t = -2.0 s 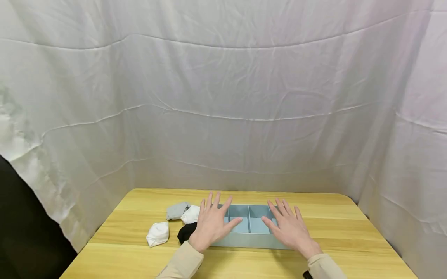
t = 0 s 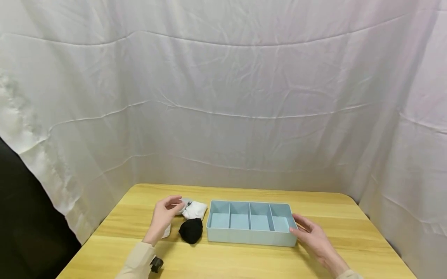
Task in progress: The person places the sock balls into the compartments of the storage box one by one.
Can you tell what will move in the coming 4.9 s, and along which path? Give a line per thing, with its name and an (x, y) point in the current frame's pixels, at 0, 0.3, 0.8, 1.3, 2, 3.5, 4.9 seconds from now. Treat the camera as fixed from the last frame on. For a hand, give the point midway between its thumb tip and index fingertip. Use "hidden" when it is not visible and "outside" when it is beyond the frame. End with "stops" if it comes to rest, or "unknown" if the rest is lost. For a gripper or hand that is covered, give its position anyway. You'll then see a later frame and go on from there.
white sock ball: (165, 232) (165, 232) (165, 232) (160, 228) (160, 228) (200, 205) (236, 204)
left hand: (185, 200) (177, 202) (169, 210) (167, 219) (168, 221) (203, 199) (237, 200)

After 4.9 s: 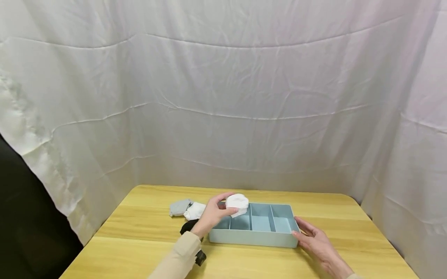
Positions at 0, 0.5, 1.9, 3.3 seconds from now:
white sock ball: (237, 205) (256, 209) (277, 212) (284, 222)
left hand: (238, 201) (255, 206) (277, 208) (270, 207)

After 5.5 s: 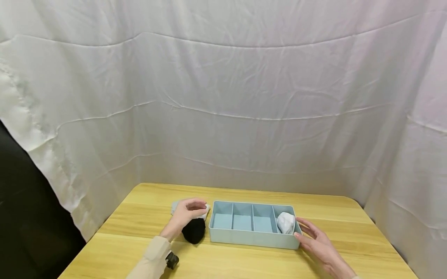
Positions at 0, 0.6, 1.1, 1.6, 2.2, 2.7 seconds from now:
black sock ball: (194, 231) (194, 231) (194, 231) (195, 230) (195, 228) (200, 211)
left hand: (208, 207) (199, 216) (200, 224) (200, 226) (200, 221) (204, 204)

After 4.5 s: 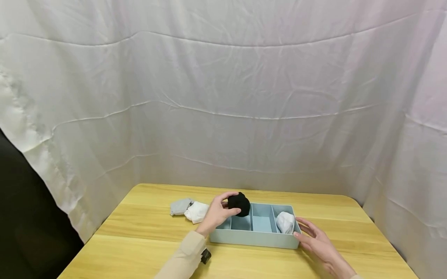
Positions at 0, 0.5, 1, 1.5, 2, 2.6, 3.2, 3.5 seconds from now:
black sock ball: (239, 205) (247, 207) (252, 212) (253, 213) (261, 223) stops
left hand: (241, 201) (249, 204) (253, 208) (254, 210) (255, 211) (253, 212) (240, 204) (232, 202)

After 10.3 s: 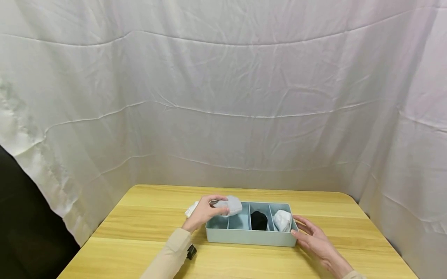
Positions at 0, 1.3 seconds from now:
gray sock ball: (230, 206) (239, 220)
left hand: (229, 205) (223, 199)

